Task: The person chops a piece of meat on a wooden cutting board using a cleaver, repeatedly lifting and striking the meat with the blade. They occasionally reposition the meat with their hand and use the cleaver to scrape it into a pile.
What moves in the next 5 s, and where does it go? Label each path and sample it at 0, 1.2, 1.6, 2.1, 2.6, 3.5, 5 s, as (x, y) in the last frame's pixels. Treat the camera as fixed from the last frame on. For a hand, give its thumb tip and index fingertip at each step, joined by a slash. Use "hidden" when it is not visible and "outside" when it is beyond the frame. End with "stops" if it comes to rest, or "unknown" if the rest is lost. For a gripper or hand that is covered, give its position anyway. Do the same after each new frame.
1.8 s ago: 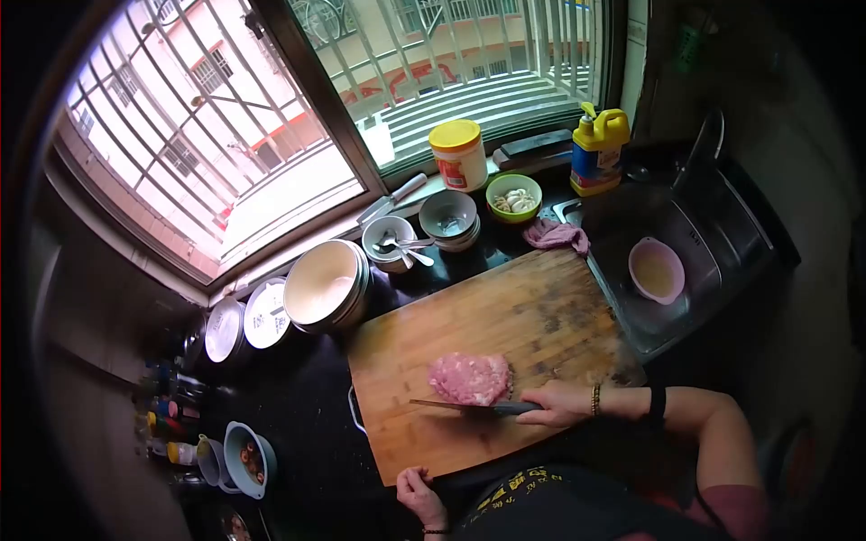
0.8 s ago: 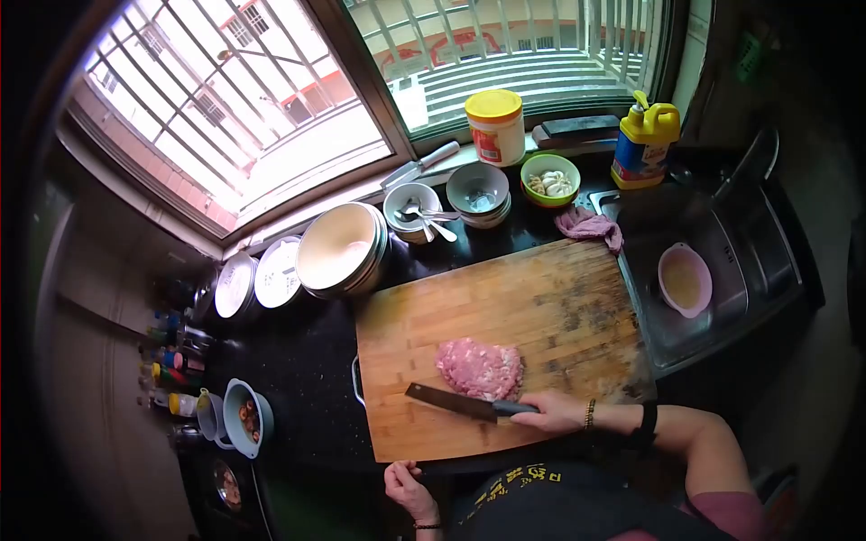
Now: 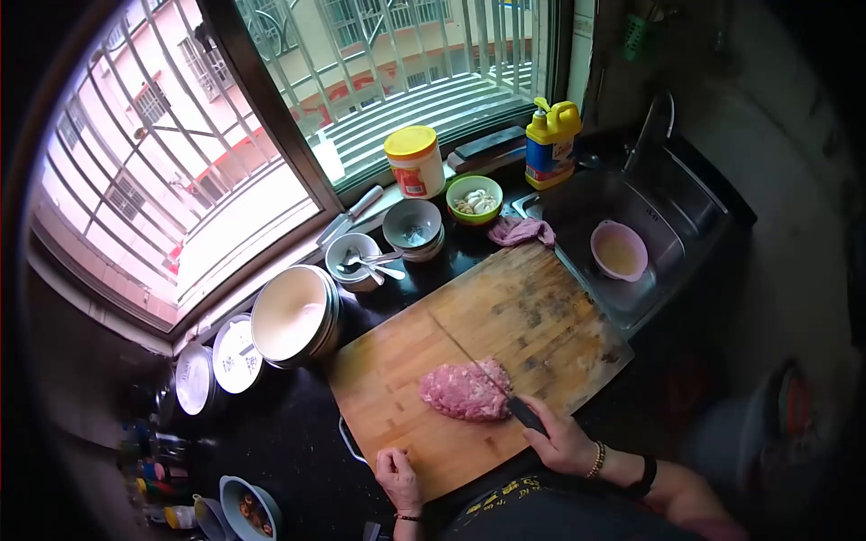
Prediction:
cleaver with dark handle: (480, 367) (519, 384) (525, 381) (514, 395) (516, 390) (507, 392) (501, 392)
right hand: (524, 432)/(524, 392) (526, 464)/(529, 445) (529, 461)/(529, 447) (525, 456)/(524, 447) (528, 456)/(527, 447) (522, 454)/(522, 448) (515, 463)/(515, 457)

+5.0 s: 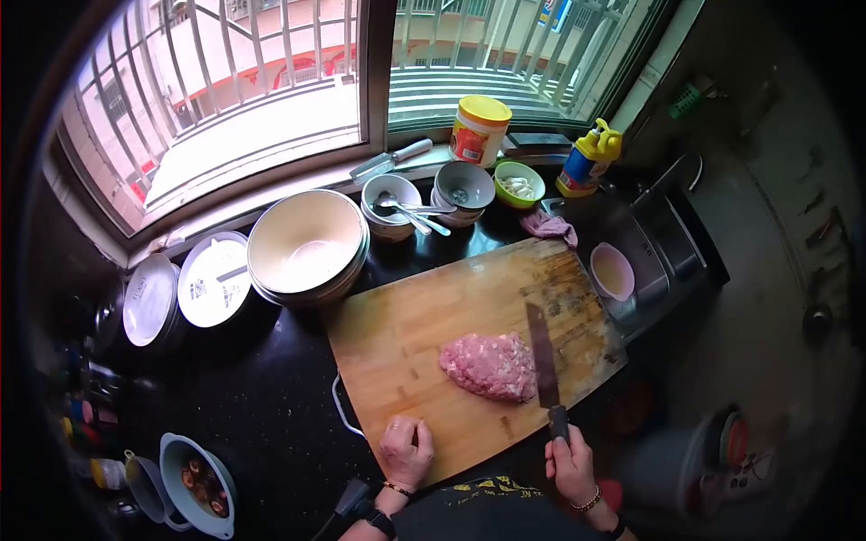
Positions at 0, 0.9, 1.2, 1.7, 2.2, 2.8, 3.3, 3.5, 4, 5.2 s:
cleaver with dark handle: (545, 367) (552, 355) (581, 340) (521, 370) (539, 362) (533, 362) (550, 360) (538, 363) (518, 373) (497, 372)
right hand: (557, 437)/(550, 433) (551, 427)/(547, 424) (575, 427)/(566, 419) (537, 430)/(533, 437) (564, 423)/(556, 432) (554, 417)/(549, 427) (570, 427)/(556, 433) (544, 428)/(534, 433) (538, 430)/(531, 437) (511, 437)/(511, 440)

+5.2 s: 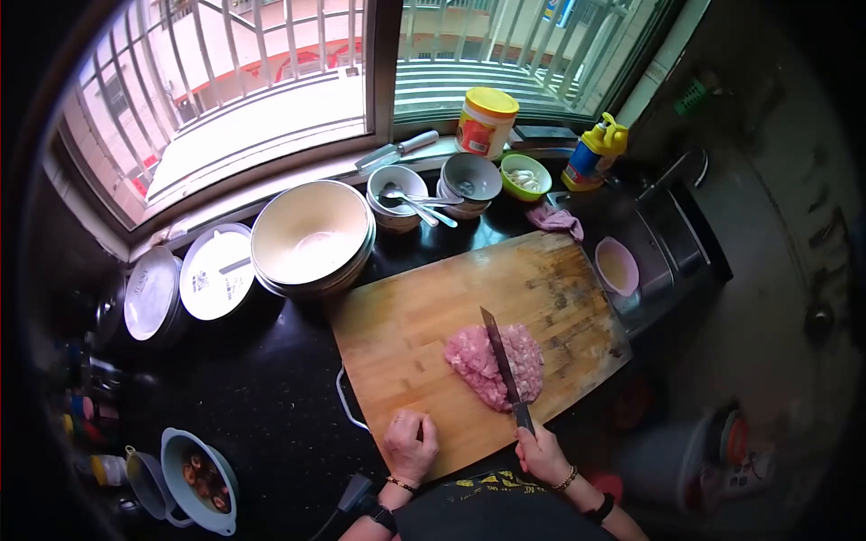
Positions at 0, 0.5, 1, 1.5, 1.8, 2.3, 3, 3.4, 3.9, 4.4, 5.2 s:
cleaver with dark handle: (503, 365) (589, 321) (563, 342) (506, 375) (536, 350) (489, 365) (479, 370) (474, 373) (478, 375) (478, 376) (463, 379)
right hand: (517, 431)/(517, 434) (573, 453)/(604, 405) (541, 431)/(548, 407) (535, 434)/(533, 425) (535, 431)/(539, 413) (518, 426)/(521, 413) (515, 429)/(522, 421) (512, 432)/(519, 420) (517, 443)/(522, 430) (506, 449)/(513, 434) (500, 446)/(507, 434)

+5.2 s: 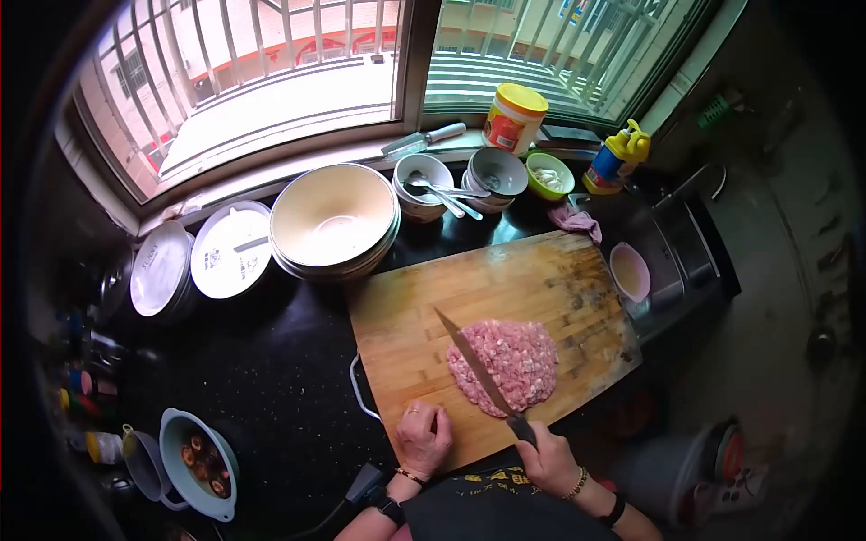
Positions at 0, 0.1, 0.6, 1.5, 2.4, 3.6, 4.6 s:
cleaver with dark handle: (482, 373) (478, 382) (488, 370) (505, 377) (473, 393) (499, 388) (513, 414)
left hand: (441, 411)/(438, 415) (441, 411)/(439, 416) (440, 412)/(438, 416) (441, 411)/(439, 416) (441, 409)/(438, 417) (439, 409)/(438, 416) (427, 458)/(429, 462)
right hand: (515, 442)/(522, 430) (514, 441)/(521, 429) (525, 443)/(529, 429) (528, 455)/(531, 436) (510, 452)/(520, 441) (552, 448)/(554, 436) (574, 431)/(573, 416)

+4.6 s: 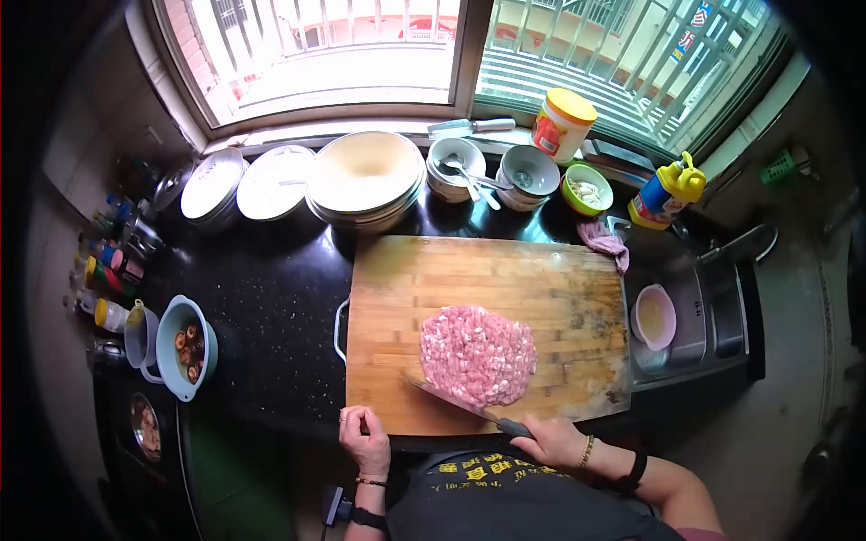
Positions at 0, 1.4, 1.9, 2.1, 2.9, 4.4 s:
cleaver with dark handle: (463, 403) (492, 403) (466, 394) (492, 381) (497, 354) (535, 324)
left hand: (367, 409)/(368, 414) (391, 395)/(388, 400) (389, 394)/(388, 401) (394, 394)/(391, 399) (404, 382)/(398, 386) (401, 378)/(396, 383)
right hand: (514, 445)/(523, 431) (535, 449)/(536, 430) (517, 442)/(520, 428) (531, 444)/(536, 424) (525, 433)/(529, 425) (568, 383)/(567, 387)

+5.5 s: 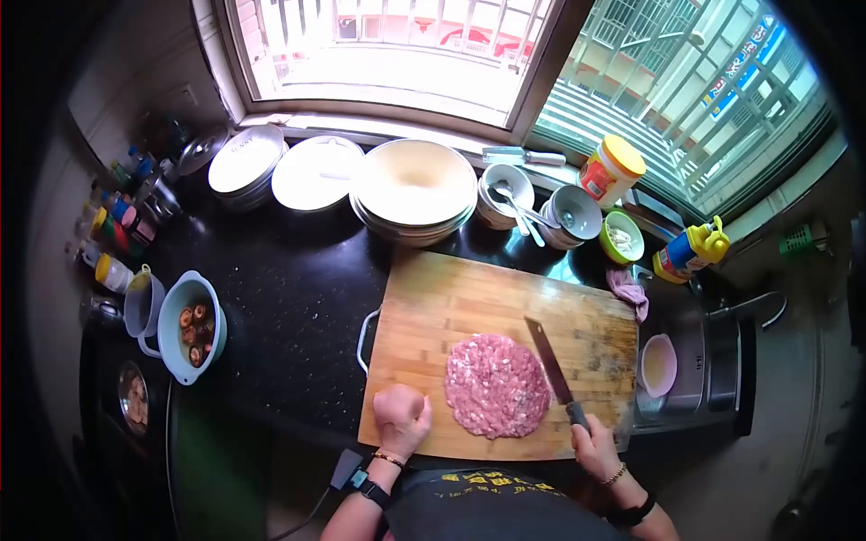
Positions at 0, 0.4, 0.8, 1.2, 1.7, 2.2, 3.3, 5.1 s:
cleaver with dark handle: (552, 369) (563, 354) (547, 353) (547, 348) (581, 339) (515, 364) (513, 364) (563, 389)
right hand: (573, 429)/(577, 430) (585, 428)/(580, 428) (568, 418)/(564, 425) (571, 416)/(563, 419) (571, 423)/(560, 423) (540, 422)/(536, 427) (541, 425)/(537, 430) (565, 473)/(558, 470)

